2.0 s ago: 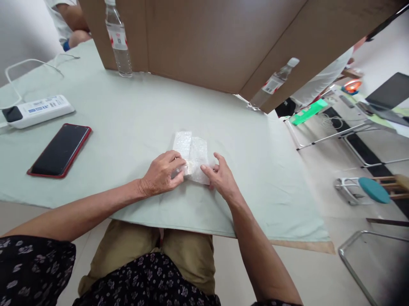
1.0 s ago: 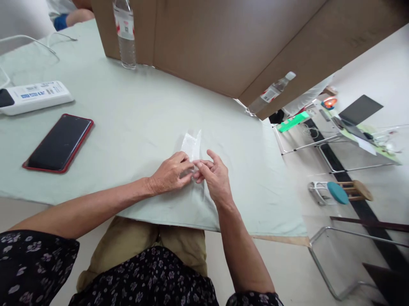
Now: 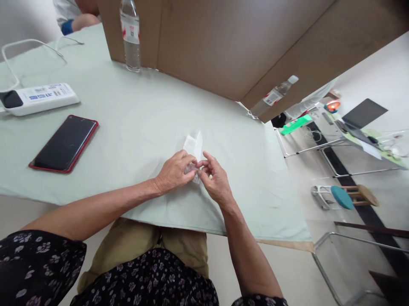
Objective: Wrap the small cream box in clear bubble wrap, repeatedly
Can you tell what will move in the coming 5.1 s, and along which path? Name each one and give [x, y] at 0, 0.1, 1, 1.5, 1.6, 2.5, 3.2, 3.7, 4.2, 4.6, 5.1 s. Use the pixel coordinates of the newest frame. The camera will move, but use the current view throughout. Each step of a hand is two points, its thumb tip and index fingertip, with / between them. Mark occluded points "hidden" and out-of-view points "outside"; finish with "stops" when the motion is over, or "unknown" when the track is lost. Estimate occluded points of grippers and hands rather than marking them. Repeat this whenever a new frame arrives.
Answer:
clear bubble wrap sheet: [193, 154] [193, 154] [197, 158] [192, 178] [192, 176] [191, 160] [193, 162] [193, 162] [193, 165] stops
left hand: [192, 169]/[195, 166] [192, 169]/[195, 167] [192, 168]/[195, 156] [189, 174]/[190, 168] [188, 171]/[189, 166] [191, 168]/[188, 146] [188, 164]/[188, 164] [190, 166]/[190, 166] [191, 168]/[192, 169] [190, 169]/[193, 168] [190, 170]/[195, 167]
right hand: [199, 170]/[202, 153] [203, 166]/[207, 153] [196, 157]/[194, 157] [193, 186]/[189, 168] [193, 178]/[189, 165] [193, 173]/[198, 161] [194, 172]/[190, 164] [201, 164]/[192, 166] [198, 166]/[190, 167] [198, 164]/[196, 168] [197, 169]/[193, 171]

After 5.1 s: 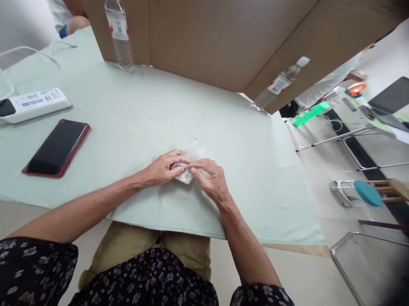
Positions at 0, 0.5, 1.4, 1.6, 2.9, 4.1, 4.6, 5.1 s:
clear bubble wrap sheet: [187, 164] [189, 162] [186, 171] [185, 167] [185, 175] [181, 170] stops
left hand: [183, 169]/[190, 166] [184, 169]/[188, 169] [182, 167]/[183, 162] [183, 173]/[187, 163] [186, 173]/[190, 168] [182, 162]/[184, 163] [177, 157]/[179, 155] [180, 164]/[180, 162]
right hand: [190, 168]/[186, 170] [194, 158]/[197, 149] [183, 180]/[185, 165] [183, 175]/[186, 163] [190, 165]/[186, 165] [183, 174]/[183, 167] [183, 176]/[184, 163] [183, 174]/[182, 167]

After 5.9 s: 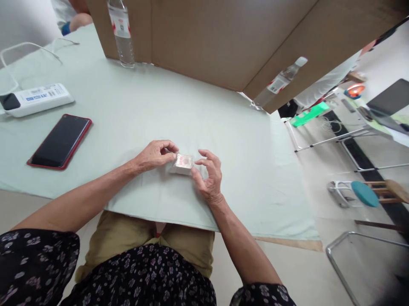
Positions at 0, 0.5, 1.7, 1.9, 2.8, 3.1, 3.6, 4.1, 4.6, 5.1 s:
small cream box with red logo: [183, 164] [183, 163] [173, 168] [169, 172] [179, 160] stops
clear bubble wrap sheet: [183, 164] [182, 163] [186, 157] [184, 161] [177, 148] [185, 148] [188, 148] [183, 147] [182, 150] [180, 159]
left hand: [175, 156]/[177, 153] [179, 171]/[183, 145] [184, 170]/[189, 142] [184, 162]/[187, 151] [177, 149]/[179, 137] [181, 153]/[176, 140] [160, 140]/[156, 144] [160, 135]/[158, 134] [171, 143]/[177, 136] [174, 176]/[180, 150]
right hand: [191, 169]/[192, 165] [192, 166]/[191, 162] [201, 124]/[198, 126] [202, 115]/[200, 118] [187, 151]/[198, 139] [196, 148]/[193, 147] [208, 146]/[208, 144] [215, 145]/[219, 140] [194, 174]/[190, 165] [183, 164]/[185, 147]

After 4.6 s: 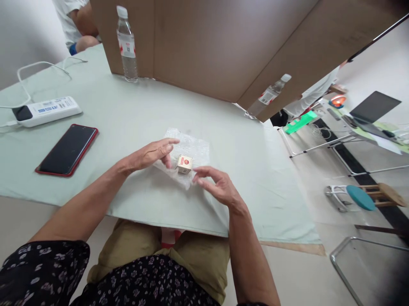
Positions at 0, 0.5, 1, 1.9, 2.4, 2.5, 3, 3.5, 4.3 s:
small cream box with red logo: [184, 164] [183, 163] [227, 167] [228, 166] [227, 165] [225, 163] [186, 165] stops
clear bubble wrap sheet: [184, 156] [182, 165] [183, 163] [183, 163] [183, 163] [183, 163] [183, 163] [183, 163] [186, 154]
left hand: [174, 150]/[178, 143] [176, 182]/[181, 157] [183, 181]/[184, 156] [176, 180]/[176, 153] [176, 177]/[178, 152] [176, 179]/[178, 153] [176, 180]/[178, 153] [175, 180]/[177, 153] [184, 168]/[180, 158]
right hand: [196, 179]/[192, 171] [184, 170]/[186, 154] [225, 165]/[232, 153] [194, 179]/[198, 163] [223, 167]/[233, 158] [219, 166]/[227, 156] [182, 170]/[186, 156] [185, 171]/[189, 153] [196, 161]/[195, 163]

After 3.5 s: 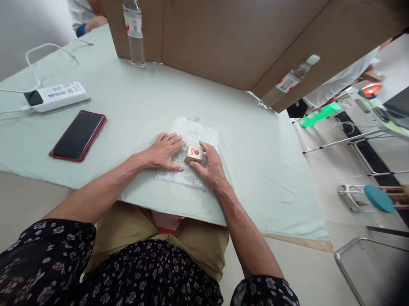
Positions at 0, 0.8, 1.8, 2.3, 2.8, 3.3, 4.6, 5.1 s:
clear bubble wrap sheet: [190, 153] [194, 144] [197, 145] [197, 145] [194, 144] [192, 143] [205, 151] [203, 150]
left hand: [183, 170]/[185, 143] [192, 158]/[188, 148] [192, 150]/[183, 152] [192, 152]/[185, 153] [176, 149]/[177, 144] [175, 150]/[162, 154] [192, 162]/[195, 158] [193, 162]/[195, 159]
right hand: [192, 161]/[198, 143] [204, 151]/[203, 154] [201, 151]/[200, 155] [202, 156]/[200, 155] [191, 160]/[188, 154] [187, 159]/[187, 155] [217, 166]/[223, 160] [205, 158]/[217, 145]

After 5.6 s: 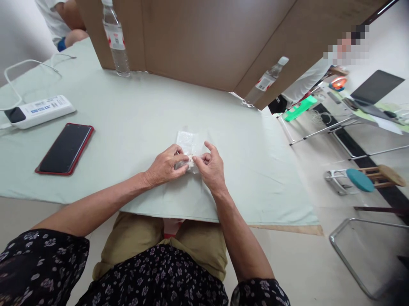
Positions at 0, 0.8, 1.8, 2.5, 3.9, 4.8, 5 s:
small cream box with red logo: [190, 162] [186, 160] [185, 160] [188, 166] [187, 162] [184, 169] [185, 171]
clear bubble wrap sheet: [192, 151] [186, 146] [187, 148] [188, 166] [187, 159] [185, 164] [186, 164]
left hand: [185, 164]/[188, 161] [187, 161]/[186, 154] [185, 162]/[192, 157] [184, 165]/[184, 158] [189, 165]/[191, 152] stops
right hand: [194, 156]/[202, 142] [189, 168]/[185, 148] [185, 142]/[189, 143] [188, 171]/[184, 160] [185, 169]/[184, 154] [188, 161]/[191, 147] [194, 154]/[194, 146]

